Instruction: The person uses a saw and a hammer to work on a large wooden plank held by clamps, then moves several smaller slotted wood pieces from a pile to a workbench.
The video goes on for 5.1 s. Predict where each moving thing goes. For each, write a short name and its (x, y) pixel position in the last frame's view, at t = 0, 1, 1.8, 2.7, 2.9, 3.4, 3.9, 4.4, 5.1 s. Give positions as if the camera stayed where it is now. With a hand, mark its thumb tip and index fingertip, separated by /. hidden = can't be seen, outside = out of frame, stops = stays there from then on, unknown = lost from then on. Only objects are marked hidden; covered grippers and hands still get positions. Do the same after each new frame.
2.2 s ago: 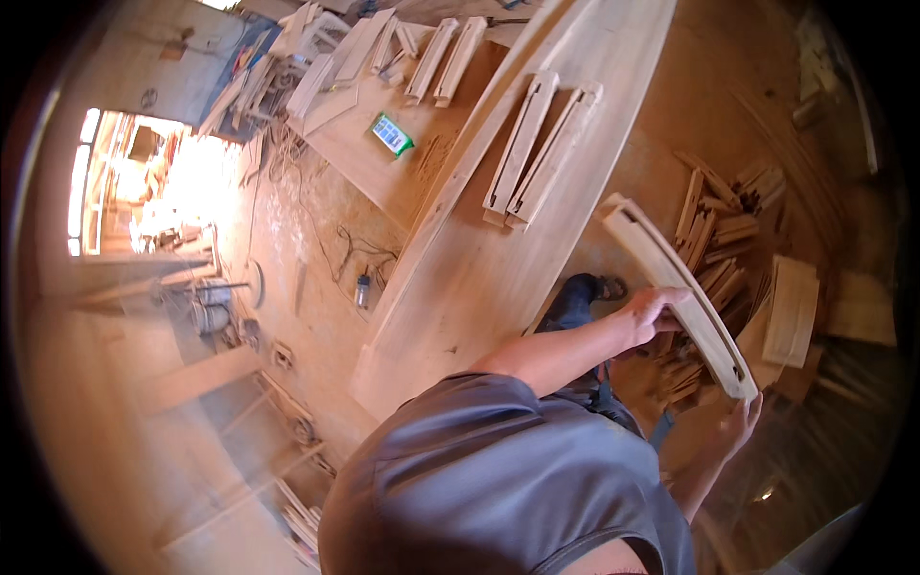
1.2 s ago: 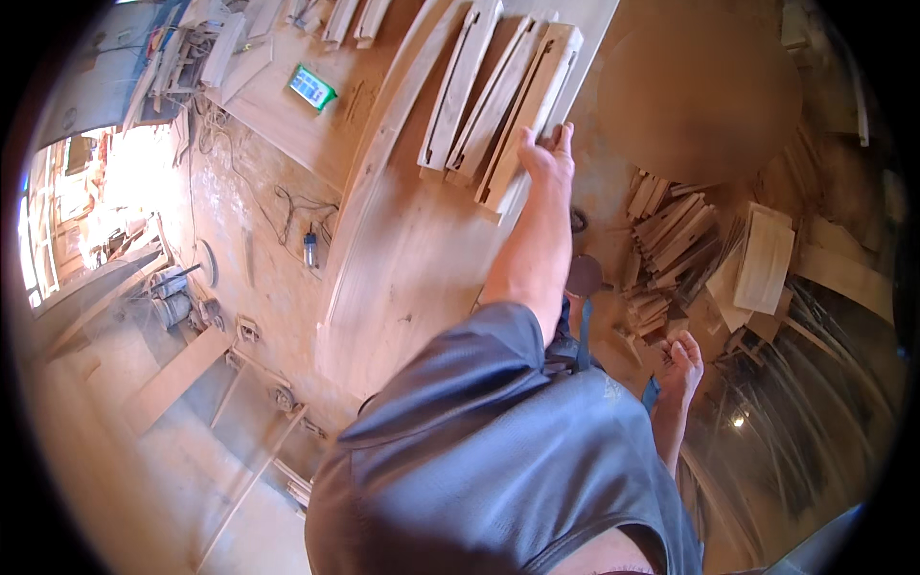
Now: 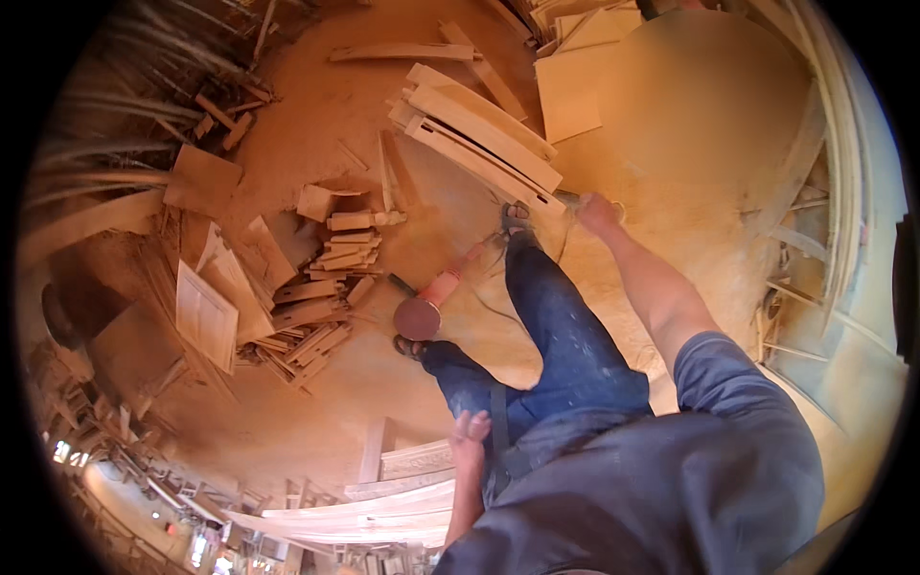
curved slotted wood piece: (414, 495) (414, 495) (414, 495) (414, 495) (414, 495) (391, 492) (398, 489) (406, 509) hidden
curved slotted wood piece: (486, 109) (496, 101) (416, 350) (346, 421) (350, 427) (358, 460) (350, 496) (325, 513) (286, 551)
left hand: (475, 423)/(463, 415) (483, 387)/(477, 383) (387, 369)/(389, 354) (353, 466)/(345, 458) (378, 500)/(376, 484) (436, 514)/(440, 521) (425, 508)/(421, 523) (389, 526)/(397, 527) (290, 547)/(298, 550)
right hand: (576, 211)/(580, 208) (554, 133)/(555, 132) (590, 283)/(557, 307) (324, 437)/(322, 428) (327, 457)/(327, 453) (353, 493)/(350, 488) (351, 529)/(348, 524) (326, 535)/(323, 529) (287, 566)/(278, 560)

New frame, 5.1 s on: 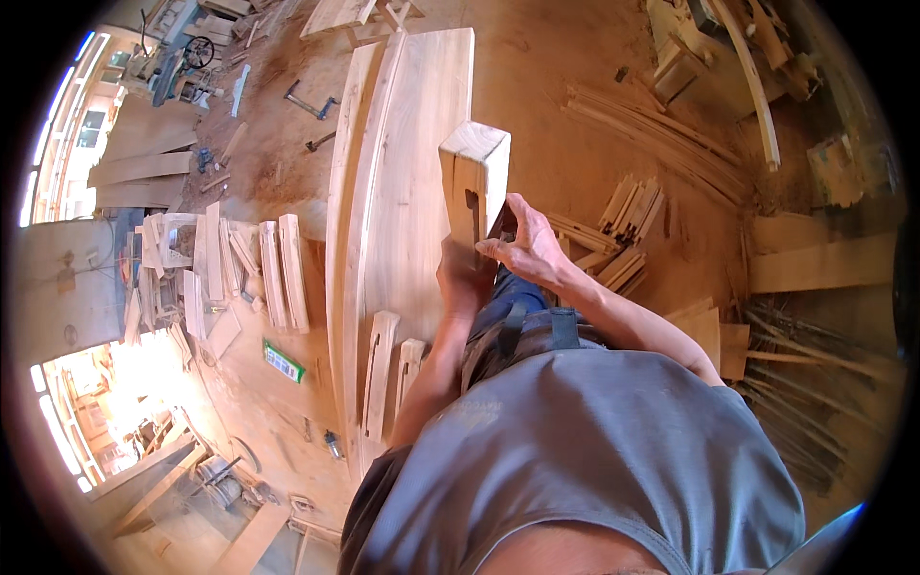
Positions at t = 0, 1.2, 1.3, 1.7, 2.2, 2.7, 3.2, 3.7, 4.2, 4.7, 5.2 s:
curved slotted wood piece: (473, 194) outside outside outside outside outside outside (288, 49) (257, 134) (244, 199) (260, 254)
left hand: (492, 250)/(466, 236) outside outside outside outside outside outside/(314, 7) (310, 55)/(286, 60) (272, 127)/(256, 140) (264, 230)/(278, 249) (272, 232)/(278, 255)
right hand: (484, 244)/(493, 206) outside outside outside outside outside outside (273, 25)/(278, 34) (256, 99)/(252, 115) (245, 159)/(240, 170) (265, 215)/(258, 223)

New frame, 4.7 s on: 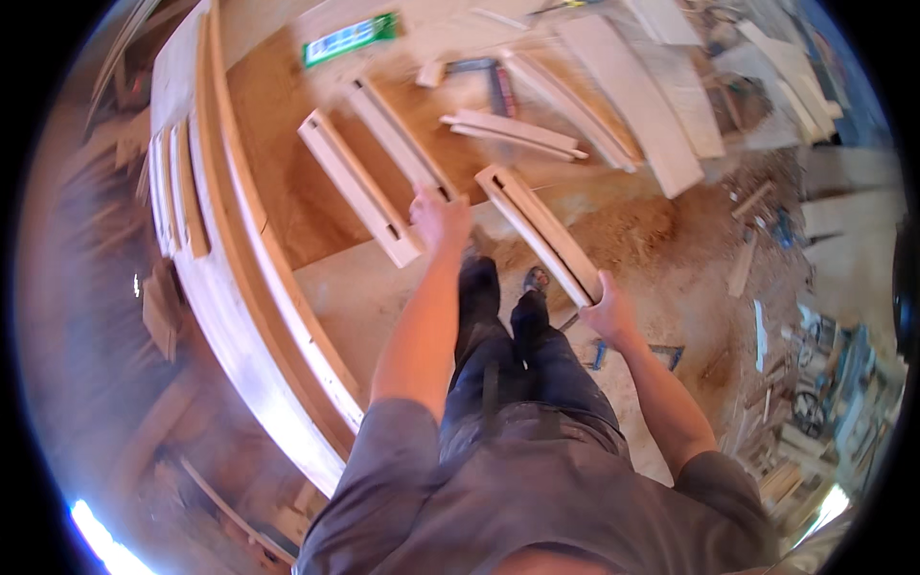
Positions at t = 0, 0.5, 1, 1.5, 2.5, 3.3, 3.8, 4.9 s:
curved slotted wood piece: (540, 236) (440, 158) (416, 149) (416, 149) (416, 144) (369, 170) (371, 174) (398, 149)
curved slotted wood piece: (359, 187) (359, 187) (359, 187) (330, 188) (344, 186) (302, 208) (289, 208) (361, 167)
curved slotted wood piece: (402, 144) (374, 149) (371, 149) (352, 170) (363, 166) (322, 199) stops
pair of short wooden rails: (515, 135) (515, 135) (501, 129) (525, 105) stops
left hand: (465, 197)/(419, 184) (425, 211)/(383, 188) (432, 210)/(384, 194) (376, 245)/(345, 228) (393, 205)/(346, 193) (323, 211)/(298, 222) (305, 214)/(279, 220) (407, 174)/(358, 178)
right hand: (588, 308)/(601, 277) (478, 223)/(494, 199) (529, 154)/(529, 120) (508, 170)/(520, 139) (459, 224)/(474, 195) (406, 247)/(422, 216) (454, 244)/(460, 221) (441, 248)/(443, 214)

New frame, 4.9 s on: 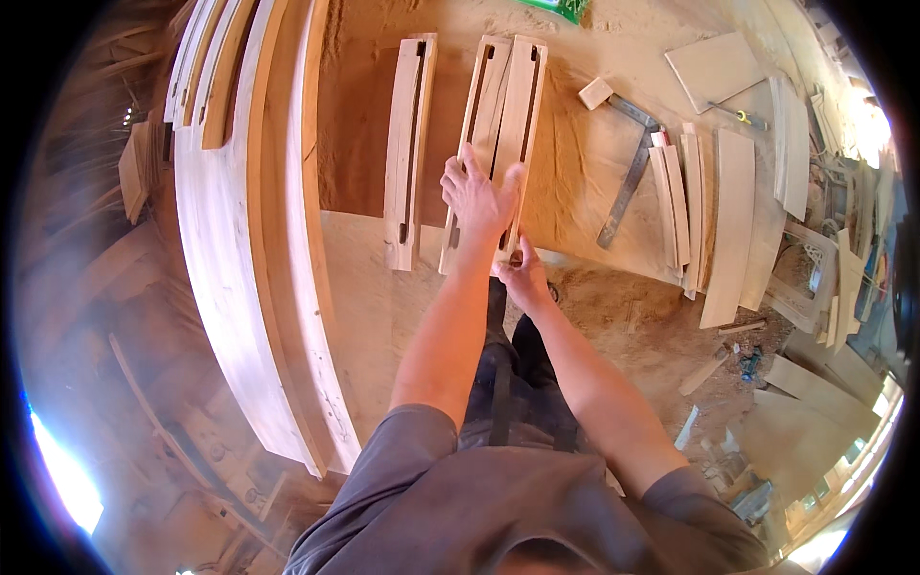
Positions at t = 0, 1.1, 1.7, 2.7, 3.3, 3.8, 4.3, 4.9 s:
curved slotted wood piece: (517, 144) (518, 163) (499, 159) (498, 197) stops
curved slotted wood piece: (477, 147) (480, 160) (459, 158) (467, 183) stops
left hand: (515, 179)/(458, 148) (521, 203)/(484, 152) (513, 201)/(471, 153) (431, 501)/(422, 496) (275, 464)/(265, 455) (271, 459)/(271, 451) (237, 339)/(238, 333) (224, 258)/(216, 242)
right hand: (498, 264)/(515, 228) (488, 289)/(506, 244) (500, 272)/(507, 234) (317, 417)/(300, 405) (308, 403)/(302, 388) (297, 404)/(293, 389) (268, 344)/(276, 335) (277, 375)/(309, 371)

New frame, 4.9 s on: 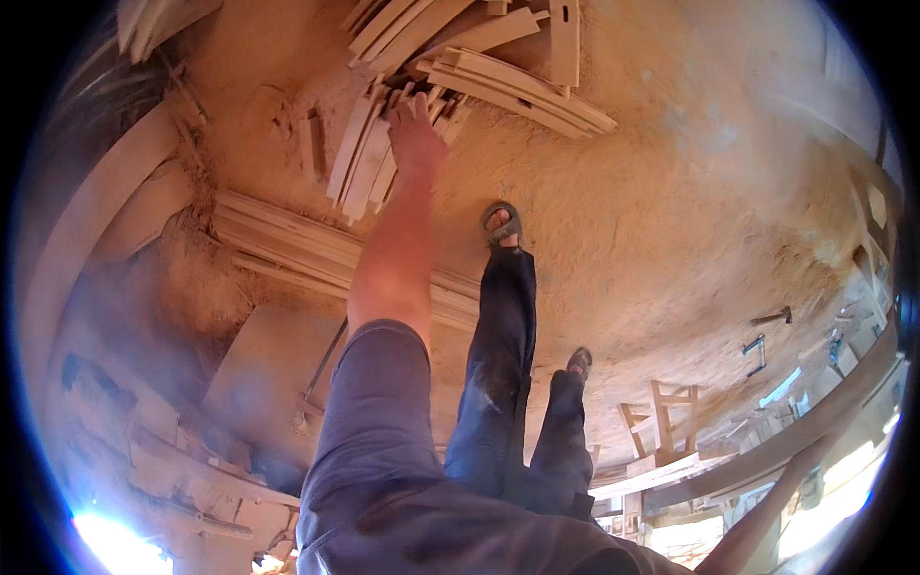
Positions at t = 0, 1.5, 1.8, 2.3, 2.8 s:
short grooved wooden rail with tenons: (402, 144) (768, 543) (757, 509) (779, 471) (816, 390)
right hand: (835, 432)/(846, 415) outside outside (741, 438)/(741, 435) (760, 359)/(756, 357)

